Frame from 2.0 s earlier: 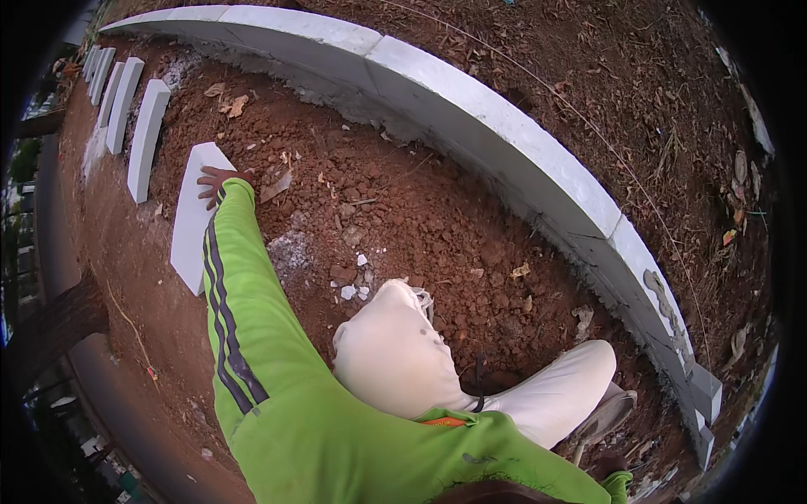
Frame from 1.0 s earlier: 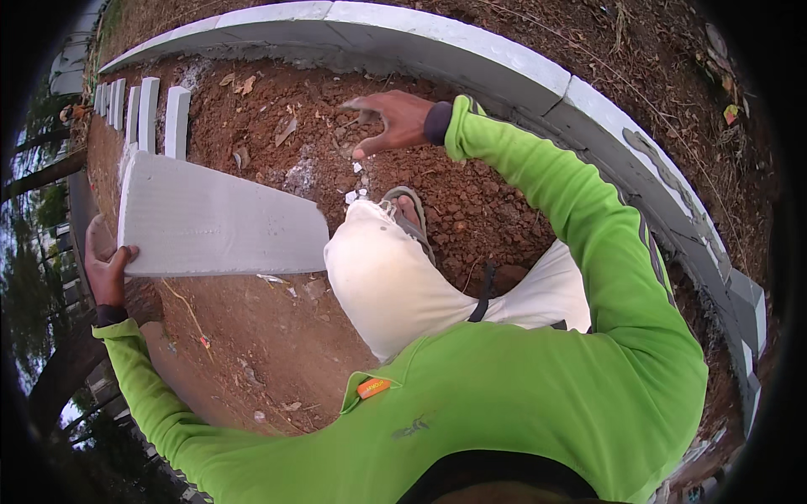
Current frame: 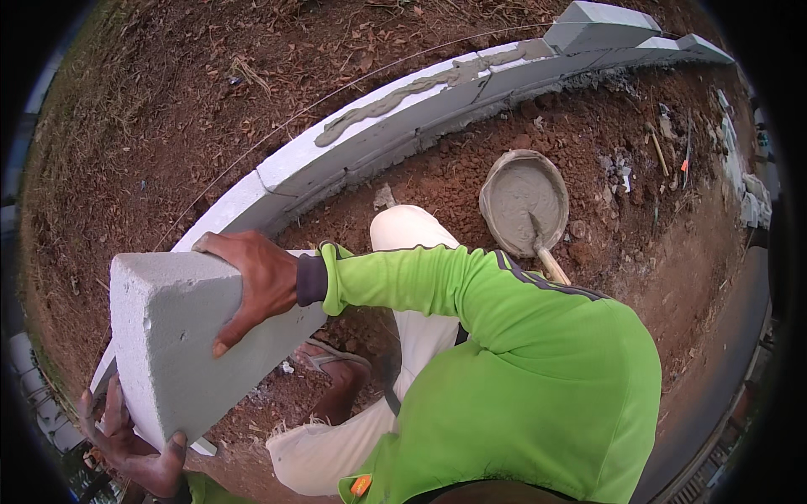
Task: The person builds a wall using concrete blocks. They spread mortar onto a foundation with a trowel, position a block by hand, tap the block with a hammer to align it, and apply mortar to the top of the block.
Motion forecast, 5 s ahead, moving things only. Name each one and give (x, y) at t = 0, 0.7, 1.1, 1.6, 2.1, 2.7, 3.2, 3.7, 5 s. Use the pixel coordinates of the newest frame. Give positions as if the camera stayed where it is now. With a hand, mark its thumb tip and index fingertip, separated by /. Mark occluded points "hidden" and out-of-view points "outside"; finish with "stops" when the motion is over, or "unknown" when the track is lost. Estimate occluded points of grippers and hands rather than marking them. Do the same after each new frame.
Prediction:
white concrete block: (202, 346) (228, 306) (242, 295) (267, 279) (271, 296) (269, 306) (291, 273) (288, 267) (256, 288)
trowel with wooden handle: (545, 255) (545, 255) (545, 255) (545, 255) (538, 241) (540, 225) (558, 242) (565, 229) (270, 216)
left hand: (176, 444)/(88, 395) (174, 353)/(125, 329) (206, 343)/(136, 329) (235, 328)/(150, 310) (227, 315)/(142, 296) (242, 300)/(138, 287) (254, 300)/(171, 270) (284, 297)/(195, 262) (245, 272)/(178, 248)
right hand: (229, 363)/(198, 275) (249, 268)/(242, 210) (298, 272)/(291, 211) (328, 251)/(329, 198) (534, 220)/(548, 202) (535, 233)/(545, 224) (550, 255)/(559, 253) (566, 235)/(556, 239) (352, 209)/(314, 165)

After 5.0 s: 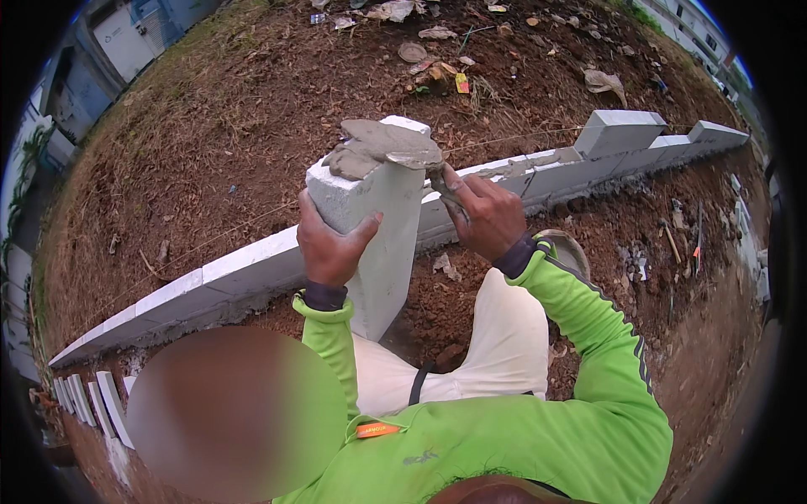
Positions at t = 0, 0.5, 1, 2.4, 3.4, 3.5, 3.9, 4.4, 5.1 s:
white concrete block: (376, 233) (377, 233) (371, 230) (378, 225) (418, 204) (430, 198) (449, 166) (478, 114) (510, 149)
trowel with wooden handle: (429, 166) (448, 132) (517, 171) (574, 306) stops
left hand: (378, 214)/(330, 185) (378, 216)/(329, 185) (371, 217)/(323, 188) (374, 213)/(327, 176) (388, 317)/(360, 293) (390, 313)/(362, 290) (375, 255)/(343, 206) (443, 123)/(428, 82) (494, 155)/(477, 121)
right hand: (453, 206)/(444, 166) (454, 122)/(468, 155) (529, 154)/(531, 191) (392, 322)/(375, 311) (379, 258)/(377, 244) (396, 248)/(391, 238) (505, 146)/(442, 115) (530, 111)/(499, 71) (557, 146)/(536, 112)

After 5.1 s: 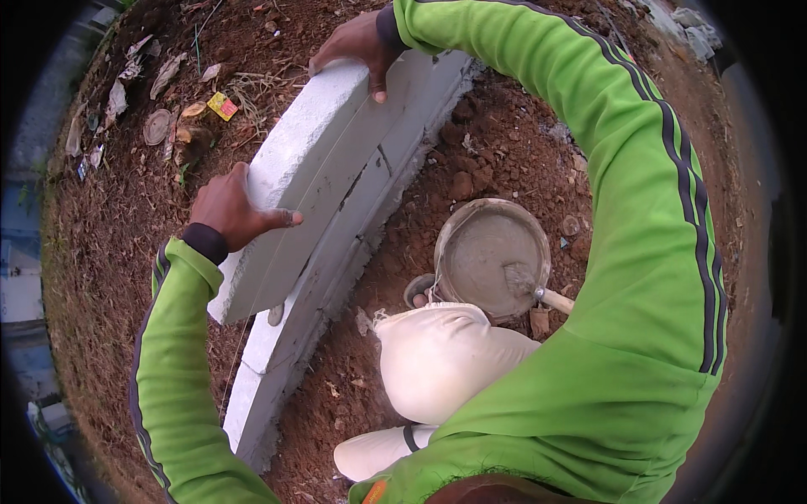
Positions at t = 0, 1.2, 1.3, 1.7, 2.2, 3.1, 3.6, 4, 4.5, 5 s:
white concrete block: (313, 176) (328, 179) (328, 180) (330, 179) (294, 220) (306, 184) (309, 154) (298, 147) (243, 199) (267, 175)
claw hammer with wooden handle: (605, 74) (605, 74) (605, 74) (605, 74) (605, 74) (605, 74) (605, 74) (605, 74) (589, 63) (588, 70)
left hand: (294, 225)/(241, 186) (307, 203)/(262, 181) (307, 204)/(257, 186) (295, 200)/(241, 172) (280, 293)/(233, 277) (279, 264)/(231, 252) (270, 265)/(231, 254) (246, 300)/(219, 293) (229, 339)/(204, 348) (242, 330)/(222, 342)
right hand: (377, 97)/(311, 76) (395, 86)/(327, 62) (396, 87)/(326, 64) (392, 83)/(320, 61) (344, 125)/(302, 112) (658, 339)/(661, 333) (629, 238)/(628, 228) (596, 139)/(598, 134) (601, 91)/(605, 75) (591, 92)/(595, 92)

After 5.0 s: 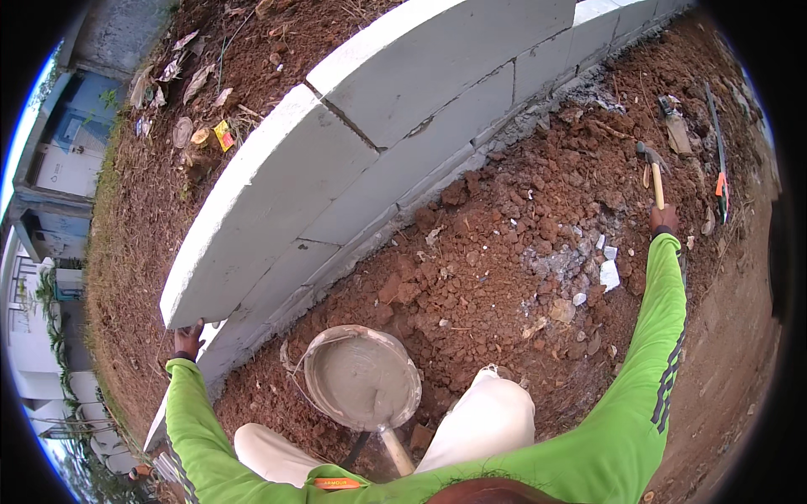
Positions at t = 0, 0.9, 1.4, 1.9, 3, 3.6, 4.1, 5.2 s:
white concrete block: (265, 202) (288, 201) (275, 213) (269, 232) (246, 256) (243, 253) (239, 255) (228, 285)
claw hammer with wooden handle: (657, 179) (354, 196) (345, 192) (293, 197) (242, 155) (232, 155) (226, 168) (150, 341)
left hand: (201, 321)/(192, 319) (218, 304)/(205, 295) (218, 302)/(204, 292) (218, 305)/(209, 295) (234, 299)/(207, 283) (240, 298)/(205, 281) (240, 296)/(203, 282) (236, 297)/(211, 281)
right hand: (653, 207)/(659, 208) (360, 210)/(378, 195) (356, 206)/(374, 187) (328, 207)/(338, 192) (272, 155)/(301, 134) (262, 165)/(287, 139) (258, 178)/(279, 155) (143, 322)/(146, 316)

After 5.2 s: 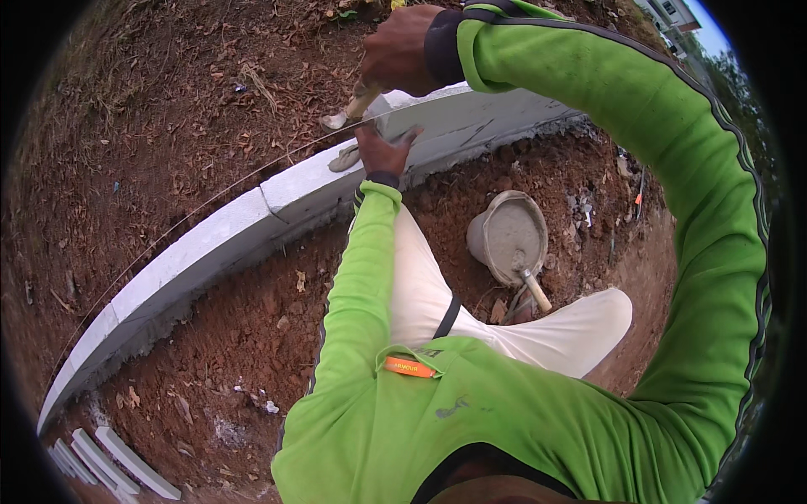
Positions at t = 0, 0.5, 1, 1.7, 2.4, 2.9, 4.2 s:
white concrete block: (422, 116) (424, 120) (427, 132) (424, 137) (467, 97) (464, 94) (455, 106)
claw hammer with wooden handle: (357, 106) (322, 105) (345, 110) (357, 102) (579, 146) (610, 85) (541, 67)
left hand: (422, 133)/(364, 107) (420, 133)/(361, 105) (416, 133)/(359, 109) (418, 135)/(357, 112) (411, 133)/(364, 91) (399, 134)/(354, 95) (407, 133)/(361, 93)
right hand: (386, 70)/(384, 68) (374, 77)/(366, 72) (381, 85)/(382, 83) (396, 80)/(397, 82) (576, 173)/(568, 172) (605, 106)/(605, 101) (554, 99)/(553, 87)

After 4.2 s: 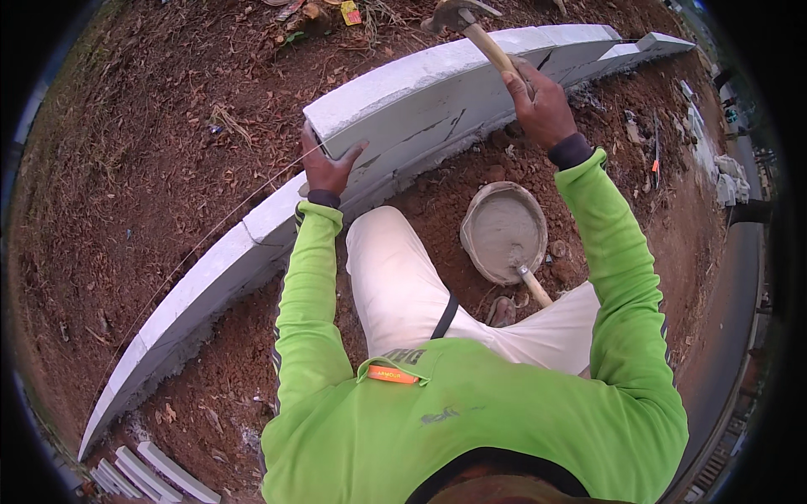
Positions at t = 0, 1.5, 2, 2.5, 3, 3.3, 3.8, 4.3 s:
white concrete block: (410, 107) (396, 119) (389, 135) (388, 116) (391, 114) (393, 112) (393, 112) (408, 101)
claw hammer with wooden handle: (483, 43) (253, 95) (294, 151) (279, 67) (414, 76) (436, 65) (423, 85) (503, 62)
left hand: (365, 146)/(312, 117) (352, 161)/(317, 124) (355, 160)/(329, 134) (351, 162)/(322, 129) (349, 162)/(320, 128) (352, 163)/(323, 129) (349, 164)/(325, 131) (345, 163)/(328, 134)
right hand: (505, 76)/(506, 61) (304, 81)/(296, 77) (310, 115)/(311, 108) (354, 62)/(324, 46) (456, 99)/(446, 73) (470, 101)/(465, 71) (455, 112)/(447, 80) (518, 93)/(519, 72)

